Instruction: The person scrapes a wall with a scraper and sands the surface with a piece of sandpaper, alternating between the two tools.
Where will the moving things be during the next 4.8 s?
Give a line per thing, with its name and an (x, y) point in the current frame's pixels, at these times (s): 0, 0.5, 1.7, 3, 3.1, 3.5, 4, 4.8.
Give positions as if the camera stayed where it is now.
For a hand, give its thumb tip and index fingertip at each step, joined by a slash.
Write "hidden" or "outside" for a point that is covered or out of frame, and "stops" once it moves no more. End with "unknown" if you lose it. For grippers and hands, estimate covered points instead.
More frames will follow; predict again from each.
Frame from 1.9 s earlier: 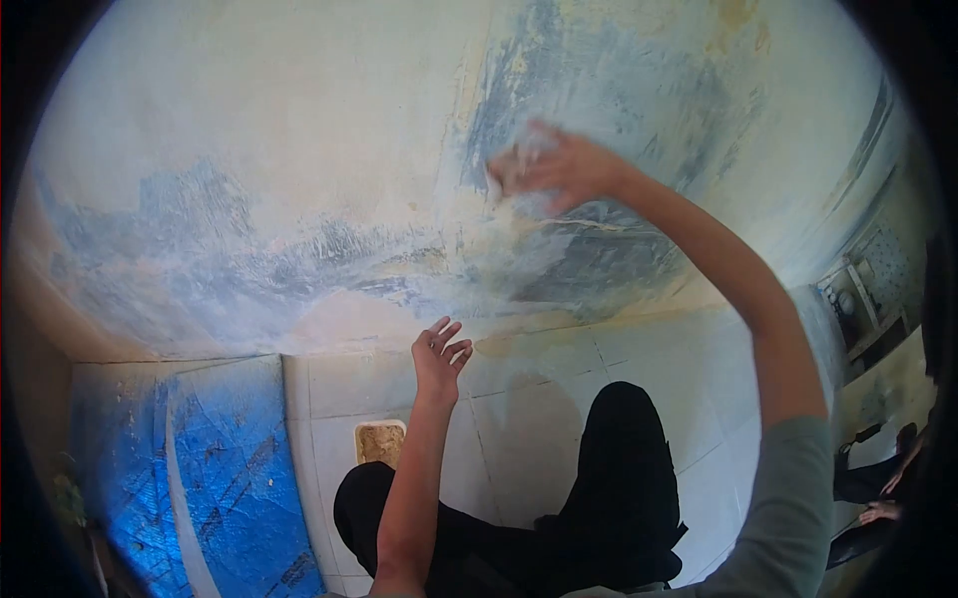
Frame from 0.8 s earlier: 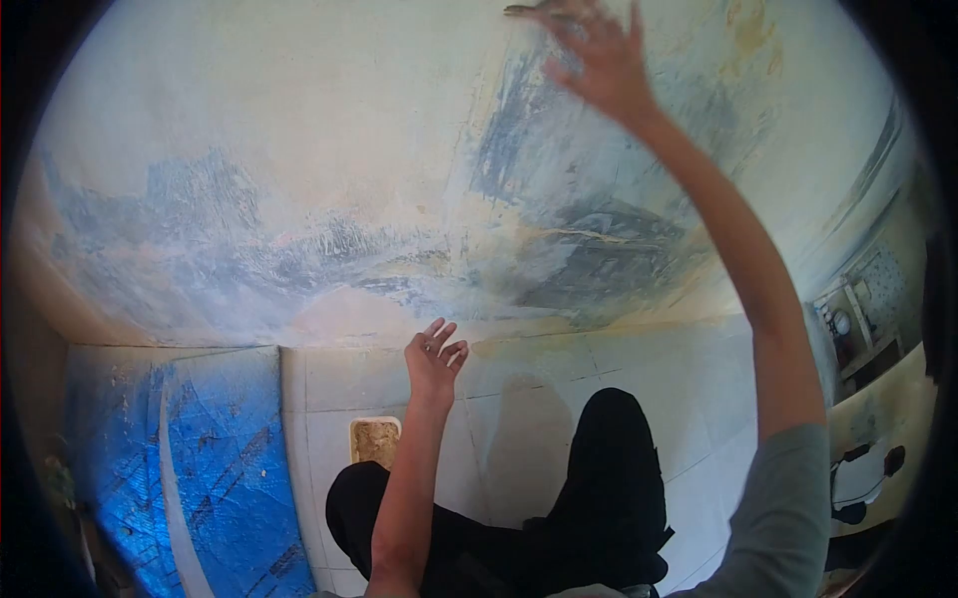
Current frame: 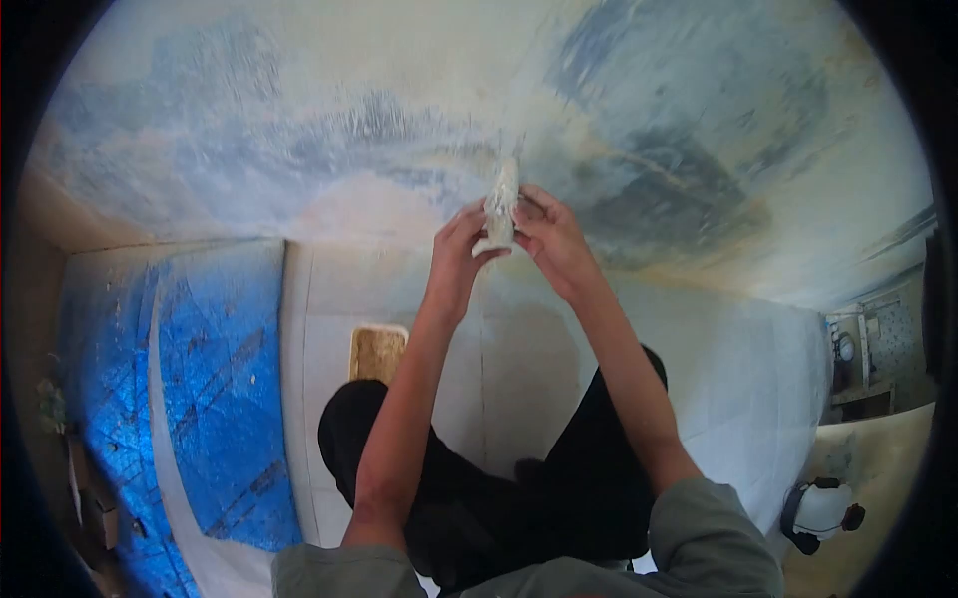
folded piece of sandpaper: (500, 209) (507, 218) (539, 238) (564, 25) (542, 85) (585, 30) outside outside
left hand: (475, 212)/(491, 201) (487, 209)/(489, 207) (528, 241)/(527, 233) (459, 218)/(487, 219) (465, 217)/(492, 218) (461, 222)/(491, 220) (452, 224)/(480, 221) (465, 224)/(494, 221)
right hand: (516, 203)/(504, 188) (516, 220)/(514, 209) (542, 239)/(534, 232) (578, 89)/(574, 21) (556, 155)/(528, 100) (609, 88)/(583, 30) (673, 22)/outside (693, 30)/outside

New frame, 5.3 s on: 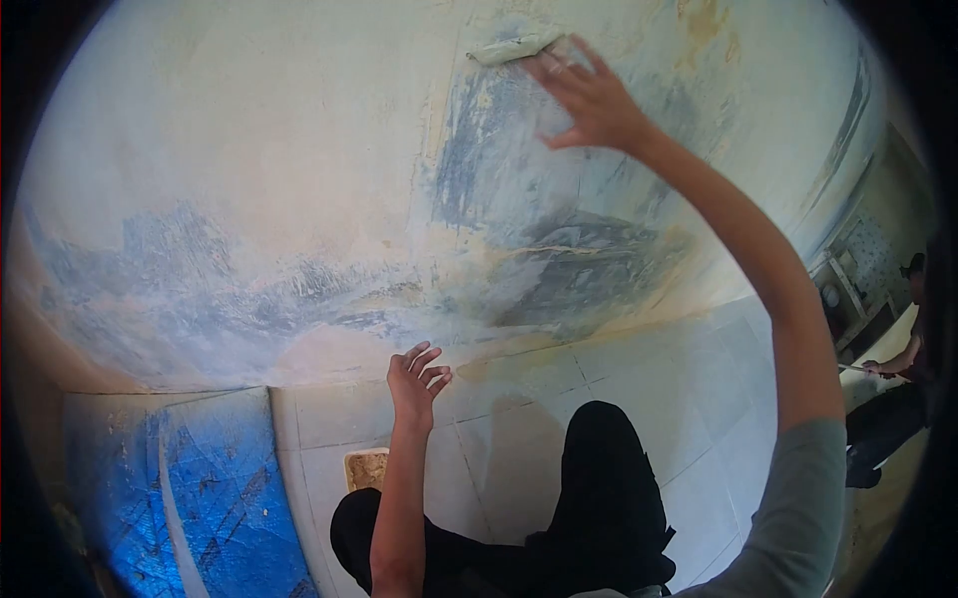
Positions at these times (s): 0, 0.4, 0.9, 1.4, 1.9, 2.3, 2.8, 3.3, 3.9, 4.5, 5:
folded piece of sandpaper: (515, 48) (521, 25) (537, 56) (434, 347) (439, 359) (432, 359) (394, 78) (406, 93) (388, 96) (392, 140) (429, 373)
left hand: (405, 355)/(427, 345) (413, 355)/(436, 347) (406, 357)/(427, 349) (412, 343)/(430, 339) (438, 353)/(430, 347) (436, 354)/(430, 349) (393, 133)/(387, 79) (432, 167)/(437, 104) (405, 148)/(386, 96) (388, 165)/(393, 138) (429, 377)/(416, 361)
right hand: (538, 110)/(531, 56) (532, 68)/(537, 41) (567, 88)/(549, 76) (455, 353)/(453, 350) (451, 358)/(445, 355) (450, 360)/(444, 352) (456, 330)/(452, 318) (458, 333)/(455, 323) (460, 343)/(455, 334) (449, 326)/(445, 310) (430, 356)/(437, 334)

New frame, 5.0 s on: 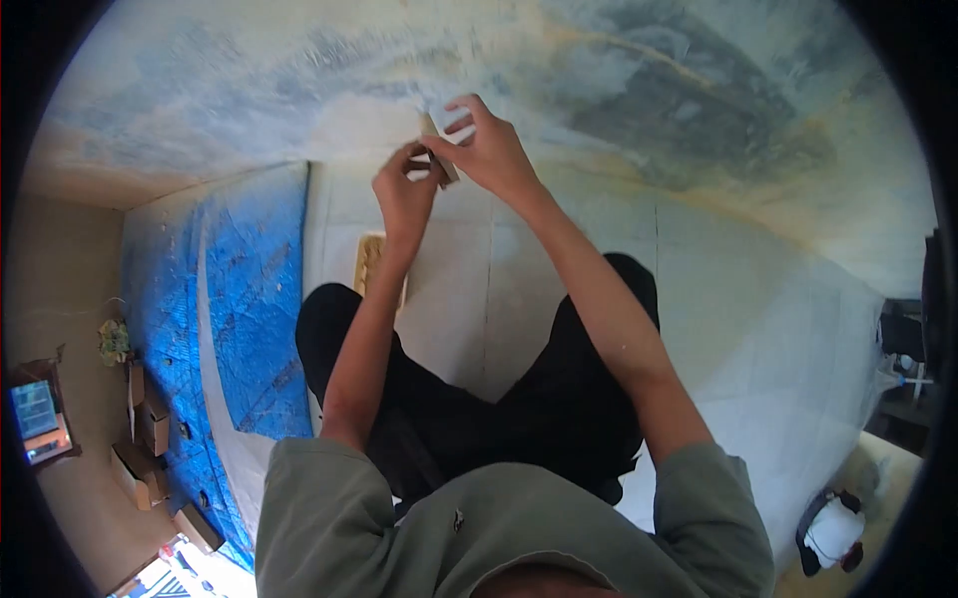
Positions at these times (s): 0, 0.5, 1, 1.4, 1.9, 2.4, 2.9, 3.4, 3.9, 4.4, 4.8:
folded piece of sandpaper: (437, 155) (429, 153) (431, 163) (435, 150) (434, 150) (472, 125) hidden hidden hidden hidden hidden
left hand: (438, 160)/(429, 140) (427, 153)/(418, 145) (413, 146)/(424, 150) (429, 148)/(430, 137) (436, 141)/(430, 124) (440, 124)/(439, 126) (373, 124)/(390, 116) (365, 131)/(381, 119) (362, 142)/(375, 127) (371, 143)/(380, 131) (386, 140)/(394, 129)
right hand: (438, 134)/(458, 111) (437, 163)/(427, 141) (426, 179)/(428, 158) (431, 166)/(435, 145) (437, 162)/(438, 134) (471, 127)/(473, 97) unknown

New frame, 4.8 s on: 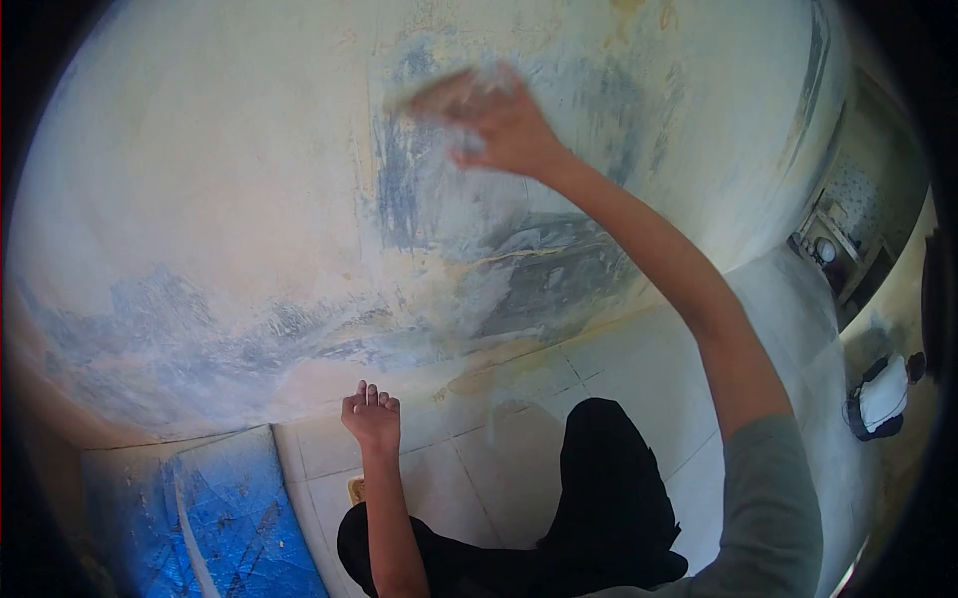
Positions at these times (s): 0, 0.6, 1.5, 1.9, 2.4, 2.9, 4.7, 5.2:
folded piece of sandpaper: (436, 94) (417, 150) (385, 142) (403, 82) (388, 210) (384, 148) hidden (590, 398)
left hand: (359, 393)/(361, 382) (357, 390)/(365, 379) (358, 392)/(367, 382) (358, 394)/(362, 385) (359, 395)/(365, 385) (359, 393)/(367, 382) (382, 400)/(384, 390) (467, 369)/(468, 362)
right hand: (443, 165)/(417, 117) (449, 206)/(410, 171) (427, 191)/(378, 162) (422, 143)/(393, 96) (424, 241)/(385, 226) (406, 181)/(380, 137) (545, 247)/(551, 228) (596, 399)/(596, 393)

